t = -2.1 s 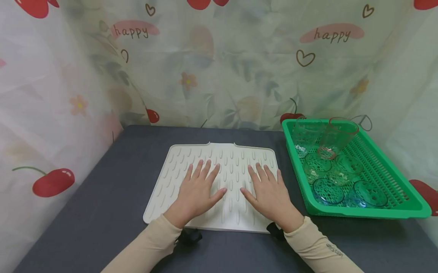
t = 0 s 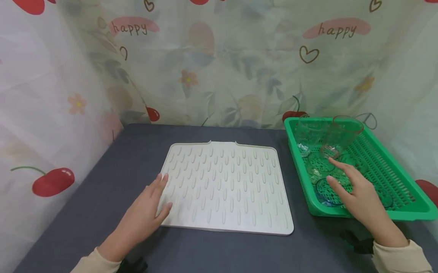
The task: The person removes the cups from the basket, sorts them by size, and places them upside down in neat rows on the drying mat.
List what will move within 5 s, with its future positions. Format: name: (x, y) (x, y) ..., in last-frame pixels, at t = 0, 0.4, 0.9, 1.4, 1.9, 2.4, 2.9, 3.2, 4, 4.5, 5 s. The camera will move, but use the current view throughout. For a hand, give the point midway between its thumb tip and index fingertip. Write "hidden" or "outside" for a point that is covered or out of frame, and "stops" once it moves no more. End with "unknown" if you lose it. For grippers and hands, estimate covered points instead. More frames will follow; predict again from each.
small blue glass cup: (328, 194) (328, 194) (328, 194) (330, 194) (328, 192) (328, 192) (327, 192) (327, 191) (341, 177) (332, 168) (284, 179)
left hand: (172, 187) (171, 197) (173, 203) (173, 204) unknown
right hand: (323, 166) (320, 174) (318, 179) (316, 181) (314, 185) (316, 185) (315, 185) (316, 185) (335, 169) (327, 162) (280, 173)

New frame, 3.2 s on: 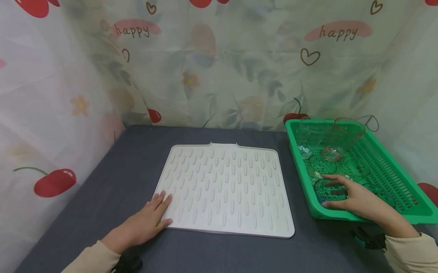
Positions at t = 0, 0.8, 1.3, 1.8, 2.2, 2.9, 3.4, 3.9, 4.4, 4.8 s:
small blue glass cup: (328, 193) (342, 179) (333, 169) (285, 181) (263, 194) (251, 203) (248, 203) (246, 201) (245, 198) (245, 198)
right hand: (317, 187) (337, 171) (329, 164) (281, 175) (259, 188) (247, 199) (245, 199) (247, 196) (244, 202) (244, 203)

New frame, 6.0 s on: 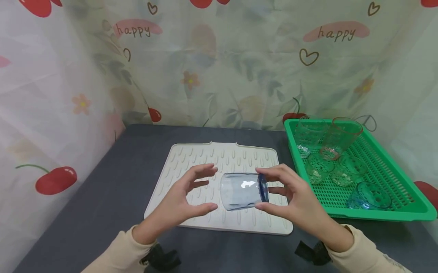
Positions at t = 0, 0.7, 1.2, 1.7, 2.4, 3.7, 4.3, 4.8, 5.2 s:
small blue glass cup: (244, 191) (233, 180) (214, 164) (202, 155) (195, 151) (192, 153) stops
left hand: (216, 183) (185, 190) (176, 199) (178, 204) stops
right hand: (255, 186) (239, 170) (215, 156) (202, 147) (196, 143) (190, 145) stops

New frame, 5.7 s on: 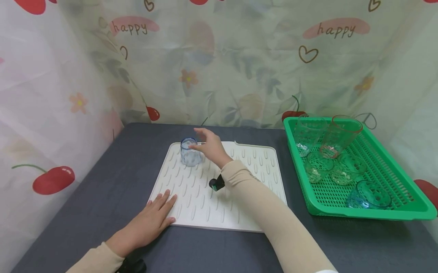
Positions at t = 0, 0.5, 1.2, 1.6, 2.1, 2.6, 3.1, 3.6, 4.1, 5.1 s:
right hand: (193, 137) (193, 133) (211, 169) (256, 165) (332, 153) (381, 166) (373, 175) (362, 180) (361, 187) (357, 186)

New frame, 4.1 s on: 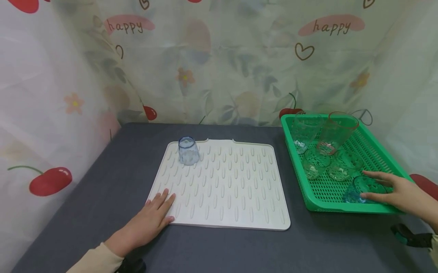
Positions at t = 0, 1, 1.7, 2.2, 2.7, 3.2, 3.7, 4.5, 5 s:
blue glass cup: (365, 190) (360, 188) (355, 171) (331, 165) (277, 186) (256, 201) (251, 204) (243, 201) (241, 201)
left hand: (176, 204) (176, 204) (175, 198) (185, 179) (222, 180) (245, 196) (246, 200) (239, 198) (238, 197)
right hand: (357, 182) (353, 182) (350, 162) (328, 163) (277, 181) (254, 197) (246, 201) (248, 196) (248, 196)

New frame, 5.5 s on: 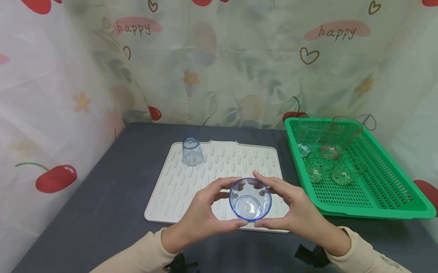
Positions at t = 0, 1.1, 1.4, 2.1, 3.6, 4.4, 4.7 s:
blue glass cup: (250, 200) (250, 198) (250, 200) (251, 192) (225, 158) (218, 157) (217, 153)
left hand: (242, 198) (242, 196) (242, 198) (229, 192) (186, 191) (188, 199) (187, 200)
right hand: (253, 197) (249, 203) (251, 203) (259, 193) (224, 150) (216, 148) (216, 145)

